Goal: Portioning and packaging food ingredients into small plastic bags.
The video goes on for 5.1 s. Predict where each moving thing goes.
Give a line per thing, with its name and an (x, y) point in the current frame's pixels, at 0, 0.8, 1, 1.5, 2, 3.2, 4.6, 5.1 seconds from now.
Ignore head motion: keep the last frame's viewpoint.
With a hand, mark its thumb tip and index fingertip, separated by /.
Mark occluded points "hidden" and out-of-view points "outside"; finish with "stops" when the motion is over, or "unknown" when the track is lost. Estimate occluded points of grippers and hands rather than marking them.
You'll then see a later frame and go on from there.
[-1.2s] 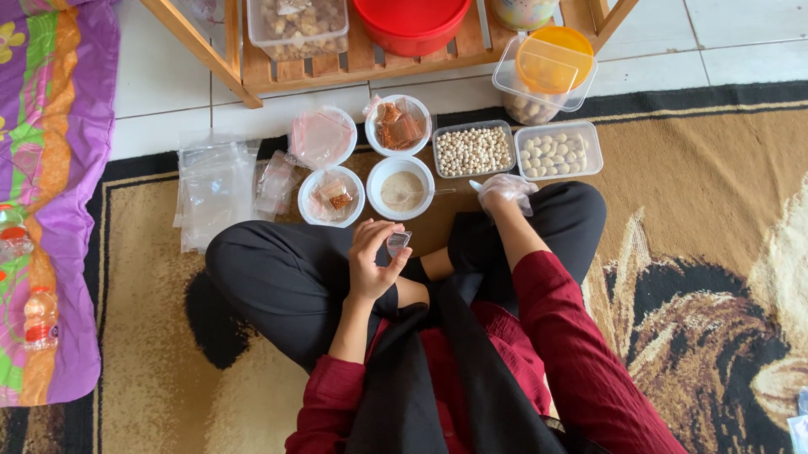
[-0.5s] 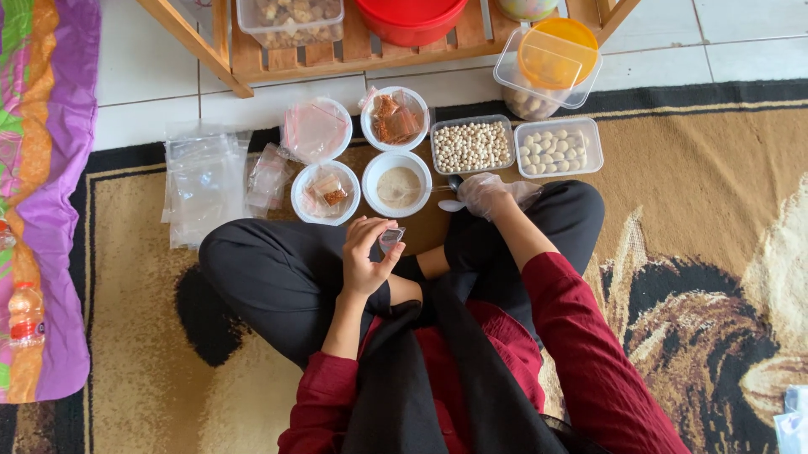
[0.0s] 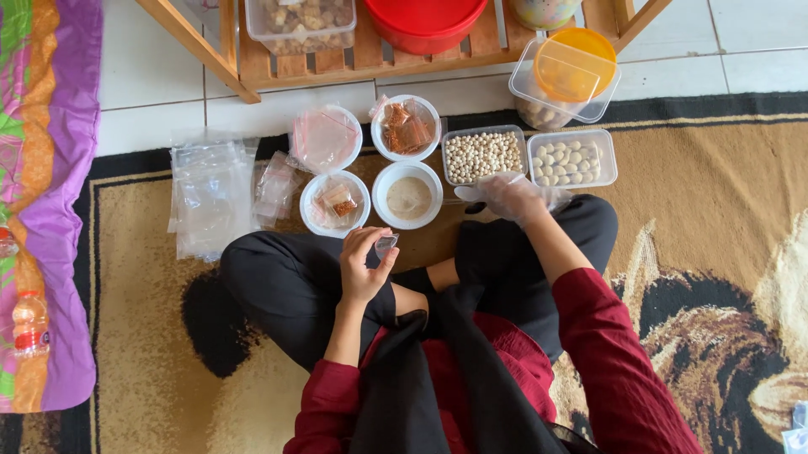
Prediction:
small clear plastic pouch: (385, 246) (351, 212) (355, 207) (357, 209) (368, 210) (434, 237) (361, 211) (356, 213)
translucent white plastic spoon: (472, 194) (445, 100) (443, 104) (435, 110) (438, 86) (466, 215) (361, 188) (355, 190)
black plastic spoon: (477, 207) (439, 108) (439, 112) (433, 121) (434, 115) stops
left hand: (398, 247)/(387, 230) (367, 209)/(360, 197) (367, 207)/(360, 194) (370, 209)/(362, 195) (383, 214)/(371, 194) (454, 244)/(445, 216) (373, 215)/(359, 198) (368, 217)/(355, 199)
right hand: (489, 188)/(491, 178) (458, 107)/(460, 109) (457, 105)/(460, 116) (446, 114)/(448, 119) (447, 102)/(451, 105) (517, 146)/(512, 109) (417, 129)/(408, 121) (414, 99)/(401, 89)

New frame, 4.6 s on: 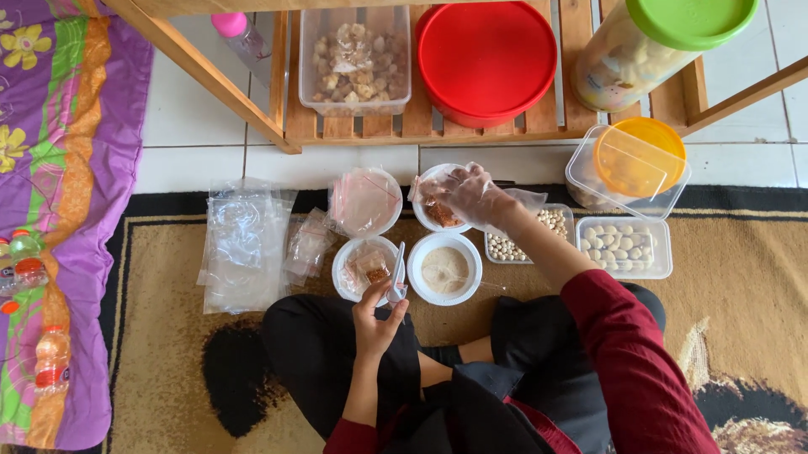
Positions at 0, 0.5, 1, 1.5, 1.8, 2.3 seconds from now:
small clear plastic pouch: (395, 294) (390, 297) (457, 292) (480, 326) (477, 321) (475, 285)
translucent white plastic spoon: (398, 269) (391, 271) (482, 281) (526, 325) (551, 329) (572, 244)
left hand: (408, 300)/(394, 279) (403, 303)/(390, 281) (471, 304)/(459, 273) (499, 342)/(489, 305) (499, 331)/(488, 301) (488, 294)/(483, 269)
right hand: (461, 210)/(451, 196) (462, 183)/(448, 167) (483, 277)/(477, 275) (540, 307)/(534, 311) (591, 309)/(571, 312) (596, 238)/(592, 238)

